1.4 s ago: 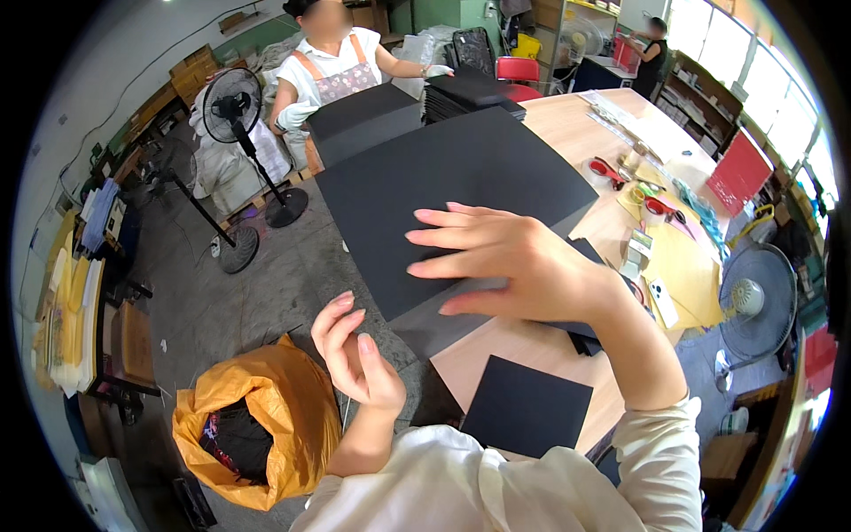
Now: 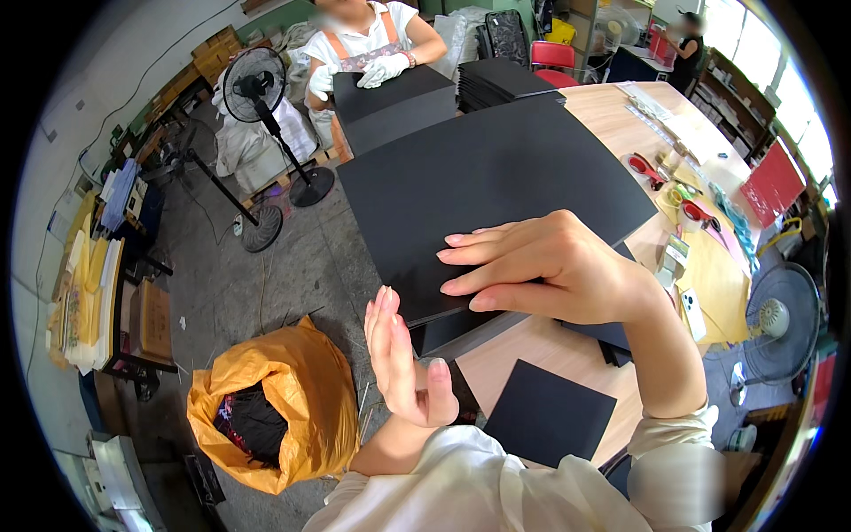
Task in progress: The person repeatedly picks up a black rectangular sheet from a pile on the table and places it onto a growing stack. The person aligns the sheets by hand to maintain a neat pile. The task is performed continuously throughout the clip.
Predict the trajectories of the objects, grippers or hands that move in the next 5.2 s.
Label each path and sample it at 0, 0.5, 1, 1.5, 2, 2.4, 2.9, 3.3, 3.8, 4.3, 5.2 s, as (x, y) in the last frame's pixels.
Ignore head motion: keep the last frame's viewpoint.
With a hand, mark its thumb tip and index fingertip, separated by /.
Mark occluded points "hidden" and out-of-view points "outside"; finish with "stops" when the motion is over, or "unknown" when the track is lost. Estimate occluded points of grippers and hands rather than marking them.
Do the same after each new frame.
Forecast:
black rectangular sheet: (489, 199) (489, 202) (488, 202) (492, 201) (490, 203) (492, 202) (492, 204) (550, 214) (591, 368) (550, 426) (549, 414)
left hand: (436, 361)/(393, 309) (439, 363)/(395, 313) (433, 373)/(385, 322) (427, 383)/(397, 337) (430, 378)/(391, 320) (428, 379)/(390, 320) (424, 359)/(373, 304) (417, 315)/(397, 289) (398, 412)/(382, 416) (392, 365)/(373, 331) (424, 373)/(390, 323)

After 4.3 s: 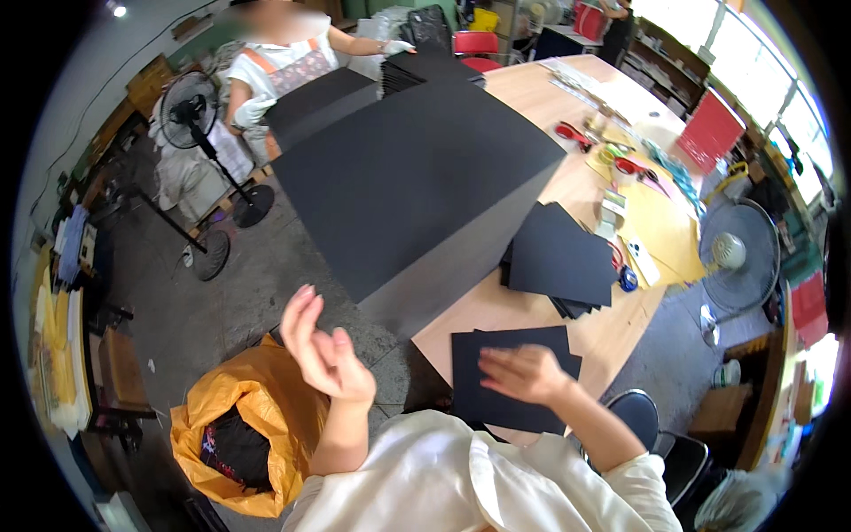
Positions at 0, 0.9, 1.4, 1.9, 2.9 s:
black rectangular sheet: (511, 376) (496, 352) stops
left hand: (337, 331)/(313, 300) (368, 334)/(326, 287) (371, 319)/(323, 271) (376, 321)/(323, 274) (375, 325)/(318, 277)
right hand: (489, 383)/(487, 367) (395, 274)/(371, 246) (390, 260)/(366, 242) stops

